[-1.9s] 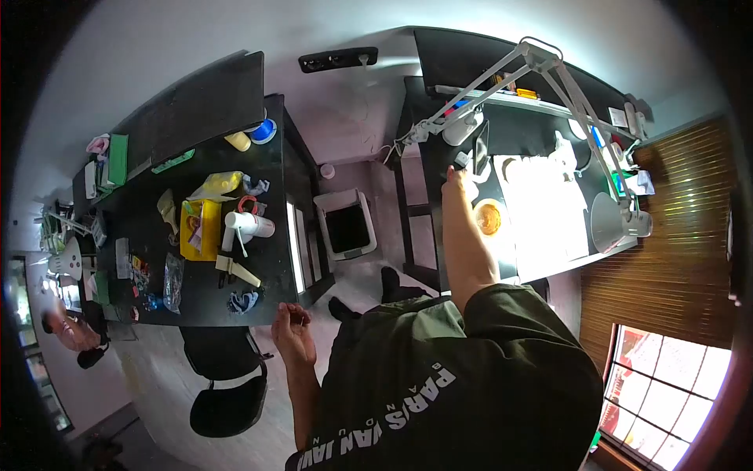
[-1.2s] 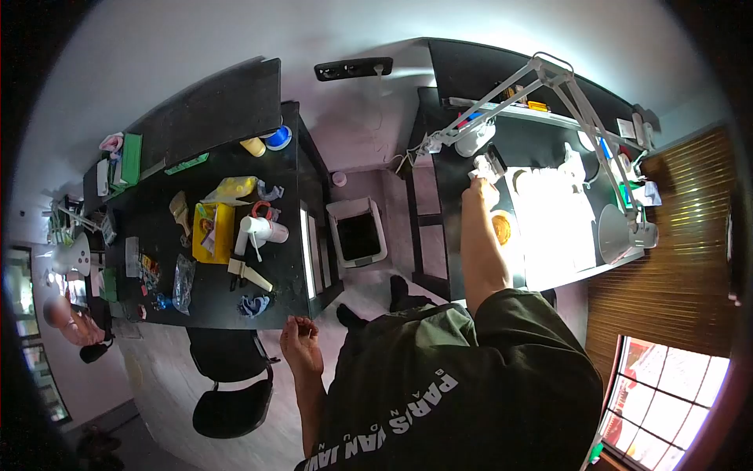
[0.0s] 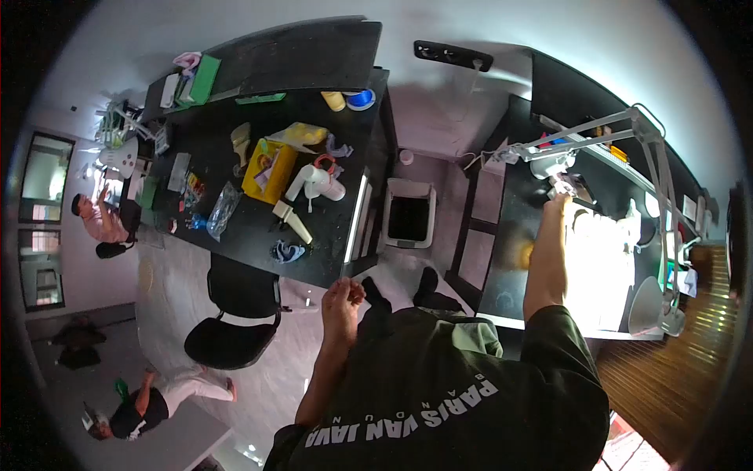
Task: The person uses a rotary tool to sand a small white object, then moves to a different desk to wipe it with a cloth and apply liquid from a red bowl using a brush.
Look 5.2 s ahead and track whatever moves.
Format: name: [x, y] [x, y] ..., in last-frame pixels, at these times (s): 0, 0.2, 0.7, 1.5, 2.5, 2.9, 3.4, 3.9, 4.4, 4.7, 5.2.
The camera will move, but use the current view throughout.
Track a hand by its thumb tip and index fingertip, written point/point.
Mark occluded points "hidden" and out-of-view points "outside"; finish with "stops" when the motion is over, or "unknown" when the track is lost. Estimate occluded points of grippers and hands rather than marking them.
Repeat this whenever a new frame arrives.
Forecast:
left hand: [345, 280]/[352, 287] [354, 281]/[362, 287] [379, 283]/[384, 288] [470, 302]/[471, 303] [537, 325]/[538, 324] [541, 323]/[541, 330] [429, 351]/[437, 351] [384, 371]/[391, 366] [396, 341]/[406, 341] [396, 337]/[404, 339] [385, 341]/[394, 341]
right hand: [568, 187]/[563, 185] [565, 184]/[564, 185] [567, 193]/[568, 193] [531, 303]/[532, 298] [575, 324]/[574, 321] [530, 385]/[529, 383] [487, 349]/[476, 352] [444, 359]/[440, 370] [469, 342]/[468, 341] [527, 280]/[526, 276] [566, 192]/[564, 197]

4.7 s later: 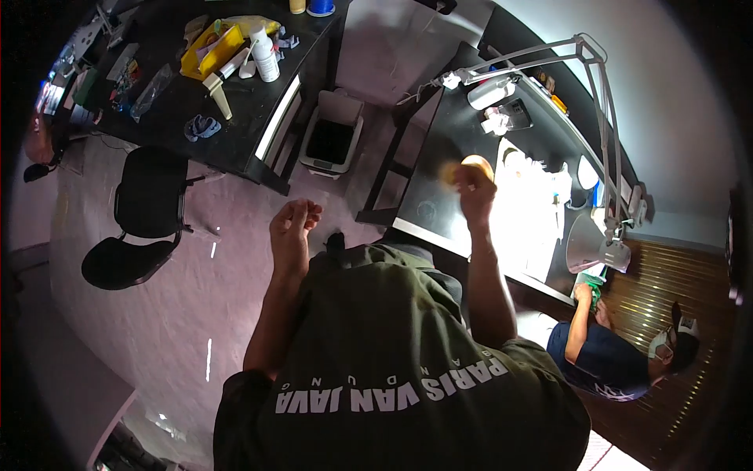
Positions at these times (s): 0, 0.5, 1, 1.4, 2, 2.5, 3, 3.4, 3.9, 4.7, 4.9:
left hand: [303, 201]/[313, 208] [290, 207]/[300, 212] [303, 200]/[312, 205] [320, 189]/[328, 195] [344, 182]/[352, 190] [357, 177]/[363, 186] [359, 182]/[366, 190] [372, 183]/[376, 186] [411, 203]/[410, 202] [447, 211]/[446, 208] [447, 212]/[447, 209]
right hand: [459, 171]/[457, 169] [501, 128]/[498, 133] [507, 126]/[505, 129] [514, 122]/[511, 126] [529, 141]/[531, 140] [518, 160]/[519, 158] [521, 156]/[519, 155] [531, 175]/[530, 170] [518, 207]/[519, 203] [514, 215]/[513, 214] [530, 219]/[532, 218]

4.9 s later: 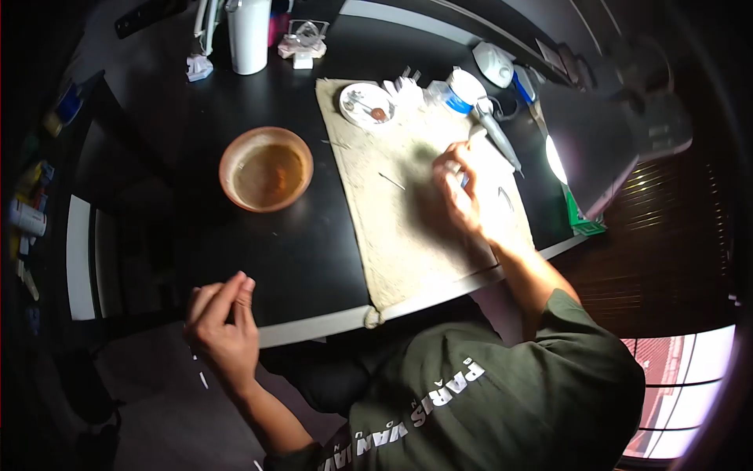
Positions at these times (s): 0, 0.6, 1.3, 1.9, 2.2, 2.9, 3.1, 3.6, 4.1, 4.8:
gray rotary handpiece: [499, 139] [481, 145] [515, 169] [541, 189] [544, 175] [552, 177] [554, 177] [514, 161] hidden hidden
left hand: [246, 280]/[239, 276] [415, 263]/[417, 253] [467, 238]/[457, 220] [536, 171]/[528, 182] [558, 175]/[539, 184] unknown
right hand: [445, 170]/[446, 165] [491, 131]/[490, 122] [548, 151]/[545, 151] [554, 224]/[548, 227] [536, 183]/[539, 164] unknown

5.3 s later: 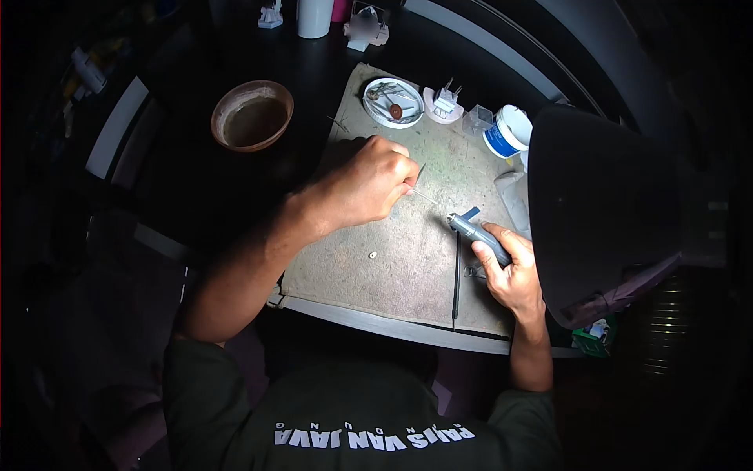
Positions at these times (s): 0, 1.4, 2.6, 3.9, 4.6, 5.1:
small white dental crown: [373, 254] [373, 254] [373, 254] hidden [446, 195] [453, 219]
thin metal bur with small tip: [424, 197] [445, 214] hidden hidden hidden [455, 225]
left hand: [412, 187]/[409, 185] [441, 214]/[445, 198] [518, 266]/[525, 248] [377, 252]/[378, 249] [443, 208]/[450, 198] [446, 225]/[458, 214]
right hand: [475, 241]/[484, 225] [485, 247]/[494, 230] [511, 270]/[514, 250] [476, 275]/[484, 252] [501, 260]/[498, 245] [441, 248]/[469, 209]

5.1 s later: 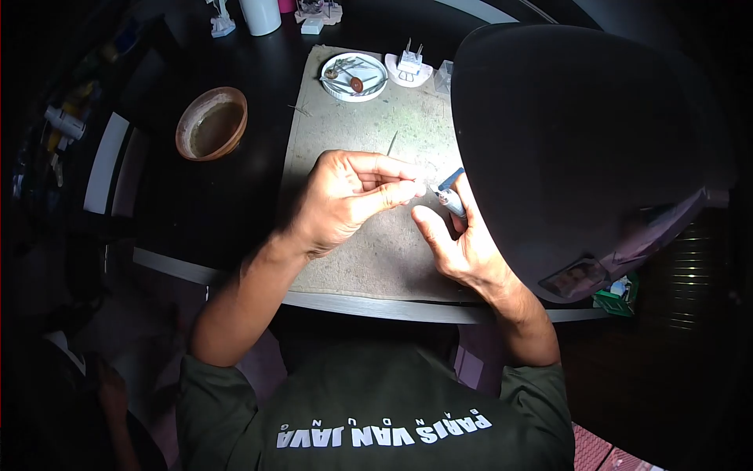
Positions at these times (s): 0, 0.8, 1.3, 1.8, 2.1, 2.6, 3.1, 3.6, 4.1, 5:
gray rotary handpiece: [454, 204] [450, 211] [448, 211] [450, 210] [448, 211] [446, 213] stops
small white dental crown: [421, 185] [419, 195] [417, 197] [419, 196] [417, 196] [415, 198] [408, 203] stops
thin metal bur with small tip: [434, 191] [429, 197] [424, 197] [428, 196] [424, 197] [424, 202] stops
left hand: [410, 193]/[423, 178] [412, 204]/[420, 191] [412, 209]/[419, 196] [410, 210]/[419, 197] [412, 206]/[422, 192] [408, 209]/[416, 191] [405, 208]/[404, 188] stops
right hand: [422, 218]/[444, 171] [411, 218]/[434, 213] [410, 219]/[442, 220] [410, 218]/[438, 217] [410, 219]/[438, 217] [406, 222]/[435, 214] [408, 226]/[443, 219] [405, 223]/[446, 224] stops

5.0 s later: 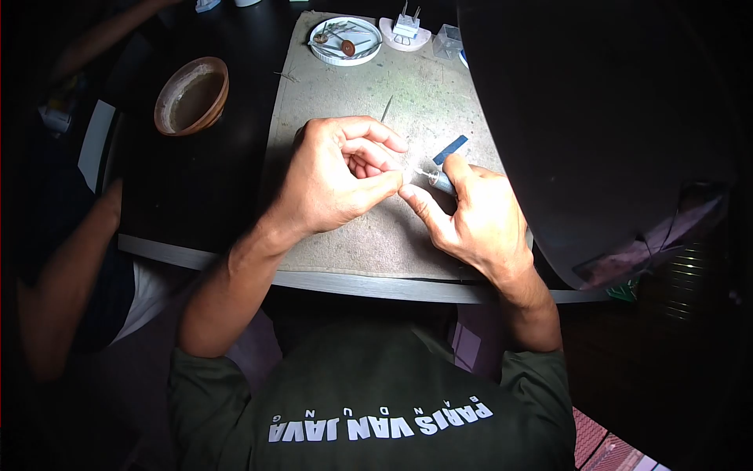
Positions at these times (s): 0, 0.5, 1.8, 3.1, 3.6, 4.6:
gray rotary handpiece: [444, 183] [441, 182] [444, 183] [458, 178] [444, 187] [426, 204]
small white dental crown: [406, 172] [406, 172] [405, 173] [410, 174] [409, 171] [364, 216]
thin metal bur with small tip: [420, 172] [418, 173] [422, 173] [437, 164] [420, 176] [405, 198]
right hand: [401, 192]/[448, 189] [402, 193]/[449, 190] [404, 194]/[449, 190] [419, 182]/[453, 187] [403, 195]/[445, 192] [384, 223]/[431, 215]

